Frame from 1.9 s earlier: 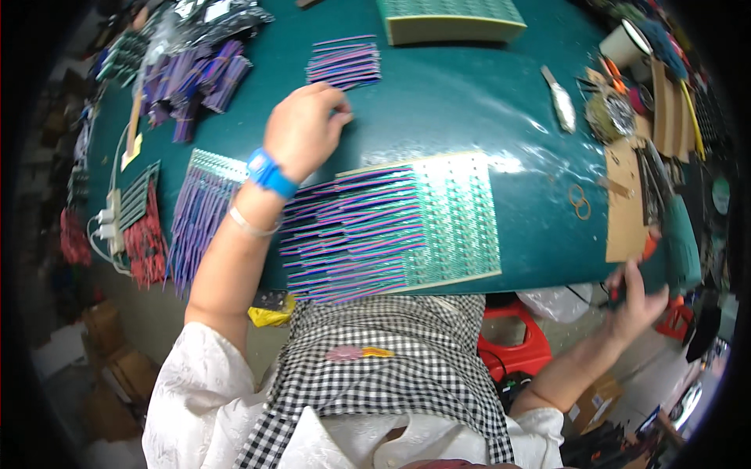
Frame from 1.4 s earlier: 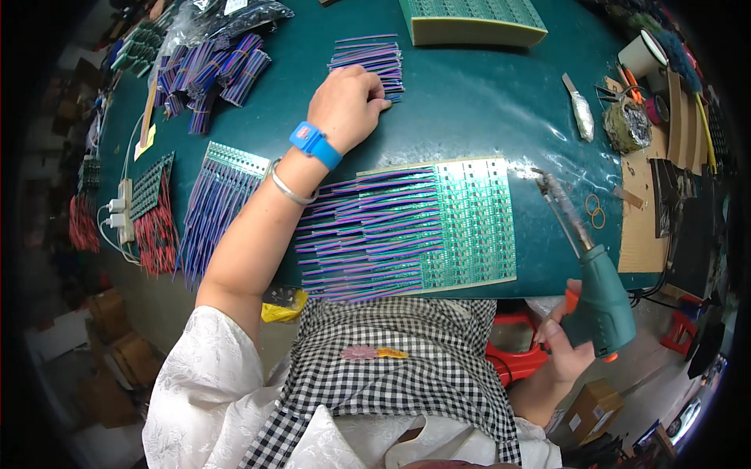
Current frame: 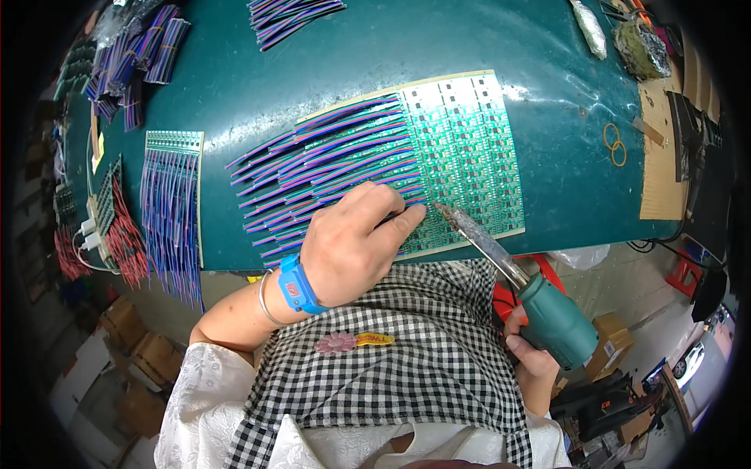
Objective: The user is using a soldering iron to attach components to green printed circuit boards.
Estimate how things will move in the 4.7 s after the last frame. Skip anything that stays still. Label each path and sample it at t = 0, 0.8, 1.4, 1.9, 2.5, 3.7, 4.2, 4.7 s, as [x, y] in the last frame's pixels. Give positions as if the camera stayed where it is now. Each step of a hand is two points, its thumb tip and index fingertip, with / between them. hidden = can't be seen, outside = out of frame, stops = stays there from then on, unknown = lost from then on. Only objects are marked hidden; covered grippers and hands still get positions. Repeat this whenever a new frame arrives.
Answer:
green soldering gun: [540, 299] [559, 293] [544, 292] [550, 293] [544, 293] [547, 293] [564, 292] [586, 273]
left hand: [388, 230]/[421, 209] [388, 228]/[422, 210] [390, 227]/[422, 211] [391, 227]/[422, 212] [392, 228]/[420, 213] [398, 232]/[418, 215] [393, 231]/[418, 216] [314, 76]/[314, 63]
right hand: [503, 339]/[509, 331] [518, 345]/[528, 302] [509, 343]/[521, 312] [513, 344]/[531, 291] [509, 343]/[518, 309] [510, 342]/[520, 317] [522, 344]/[534, 290] [542, 329]/[556, 275]

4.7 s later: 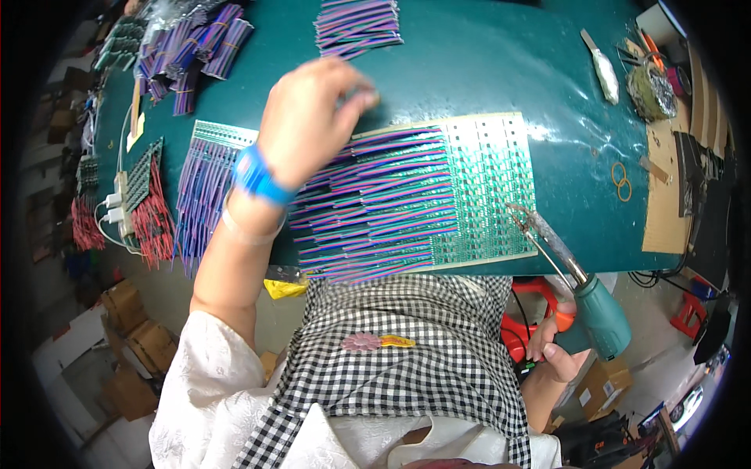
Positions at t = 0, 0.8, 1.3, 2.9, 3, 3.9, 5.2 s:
green soldering gun: [590, 295] [585, 294] [581, 295] [562, 312] [565, 316] [555, 319] [556, 318]
short multicolored ribbon wire: hidden [384, 74] [400, 101] [431, 237] [432, 238] [433, 239] hidden
left hand: [370, 100]/[371, 89] [384, 67]/[381, 54] [417, 105]/[424, 92] [419, 256]/[449, 239] stops
right hand: [547, 346]/[563, 297] [542, 344]/[558, 294] [540, 344]/[555, 296] [520, 363]/[532, 329] [522, 365]/[537, 323] [518, 364]/[528, 329] [518, 366]/[534, 326]

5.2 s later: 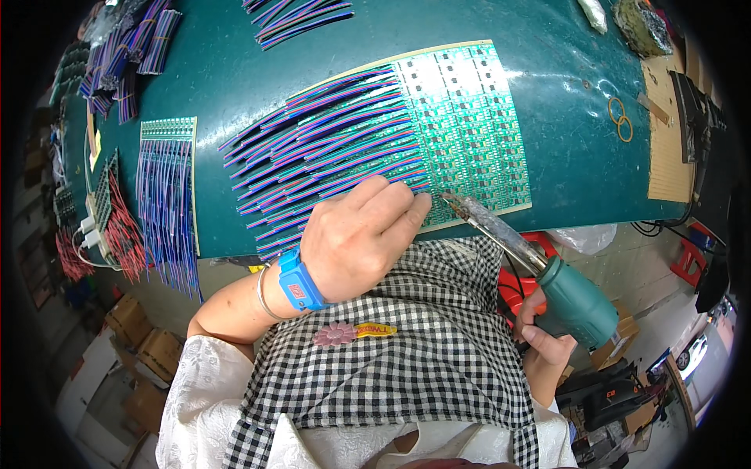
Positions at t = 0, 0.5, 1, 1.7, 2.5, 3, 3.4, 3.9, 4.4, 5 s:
green soldering gun: [559, 279] [569, 277] [554, 278] [623, 257] [702, 167] [609, 170] [582, 169] [574, 168] [566, 284] [552, 285]
short multicolored ribbon wire: hidden hidden hidden hidden hidden hidden [324, 29] [379, 167] [397, 216] [401, 215]
right hand: [521, 335]/[534, 289] [528, 334]/[536, 284] [519, 333]/[531, 289] [575, 318]/[591, 259] [662, 187]/[672, 146] [553, 248]/[564, 172] [510, 242]/[529, 167] [499, 243]/[514, 167] [528, 338]/[538, 287] [517, 335]/[526, 299]

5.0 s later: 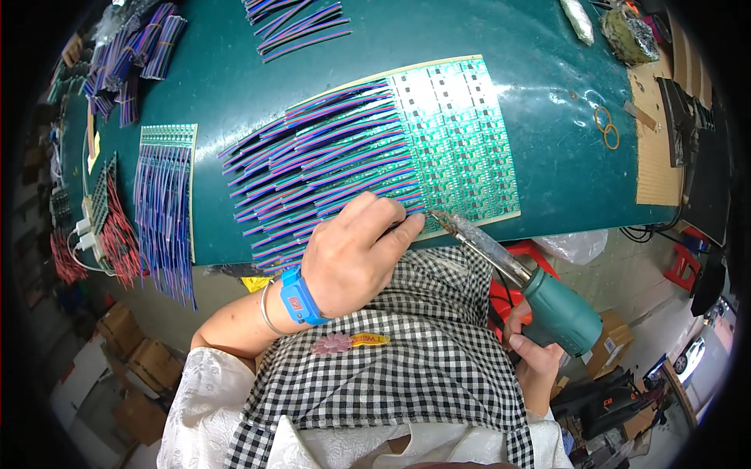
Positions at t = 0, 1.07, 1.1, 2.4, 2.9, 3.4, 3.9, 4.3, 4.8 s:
green soldering gun: [543, 291] [559, 294] [559, 294] [544, 299] [550, 299] [544, 300] [575, 288] [582, 276] [578, 281]
short multicolored ribbon wire: hidden hidden hidden hidden hidden hidden hidden [320, 40] [366, 142]
left hand: [386, 241]/[420, 219] [387, 246]/[418, 220] [387, 246]/[418, 220] [387, 245]/[418, 223] [388, 245]/[418, 223] [388, 248]/[416, 223] [390, 251]/[413, 225] [320, 55]/[312, 48] [373, 140]/[385, 122]
right hand: [510, 341]/[518, 305] [518, 347]/[528, 309] [520, 348]/[530, 307] [507, 340]/[519, 308] [515, 346]/[523, 306] [508, 343]/[519, 312] [532, 344]/[544, 293] [539, 331]/[549, 281] [535, 335]/[547, 284]

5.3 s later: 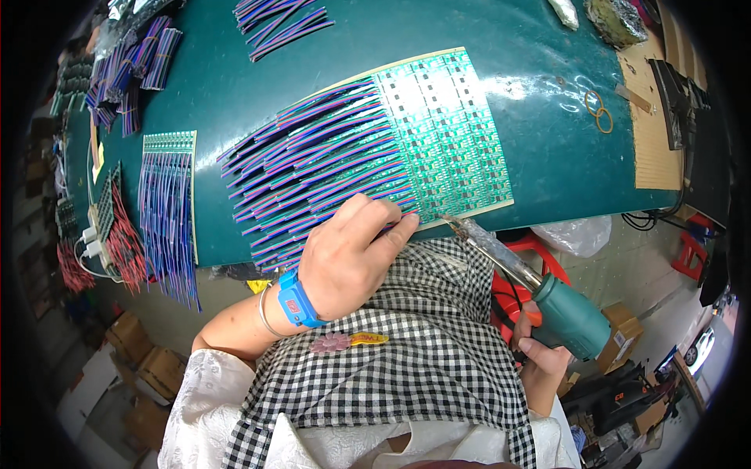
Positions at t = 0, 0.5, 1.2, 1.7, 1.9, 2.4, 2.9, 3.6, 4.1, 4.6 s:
right hand: [520, 346]/[528, 304] [512, 342]/[519, 304] [517, 345]/[525, 303] [508, 339]/[515, 316] [518, 346]/[523, 310] [511, 338]/[518, 310] [519, 344]/[527, 304] [518, 344]/[524, 308] [510, 344]/[519, 317] [519, 344]/[528, 303]

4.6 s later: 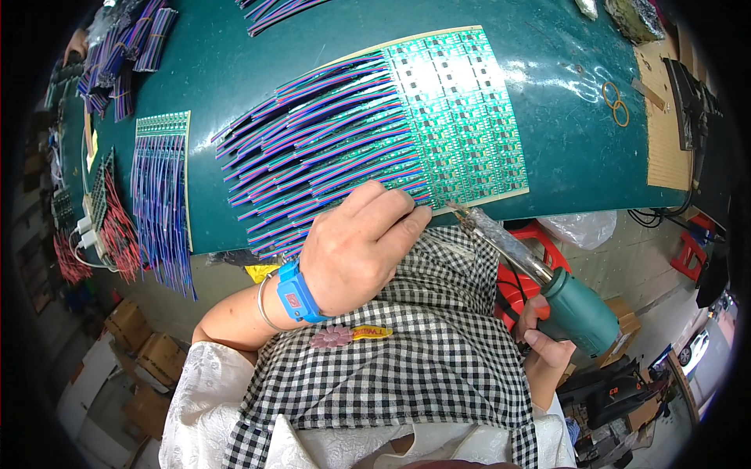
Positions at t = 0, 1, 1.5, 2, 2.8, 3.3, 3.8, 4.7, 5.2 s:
green soldering gun: [563, 291] [559, 286] [556, 284] [558, 281] [700, 233] [704, 132] [625, 72] [587, 80] [576, 96]
left hand: [391, 233]/[425, 210] [395, 236]/[425, 207] [396, 235]/[426, 206] [397, 235]/[425, 207] [394, 233]/[421, 208] [276, 288]/[274, 283] [327, 281]/[330, 280] [299, 205]/[298, 204] [281, 53]/[274, 46]
right hand: [525, 338]/[536, 296] [519, 338]/[532, 294] [520, 336]/[533, 289] [524, 334]/[532, 288] [654, 277]/[670, 213] [670, 135]/[680, 110] [599, 111]/[633, 80] [562, 125]/[603, 81] [517, 146]/[546, 103]

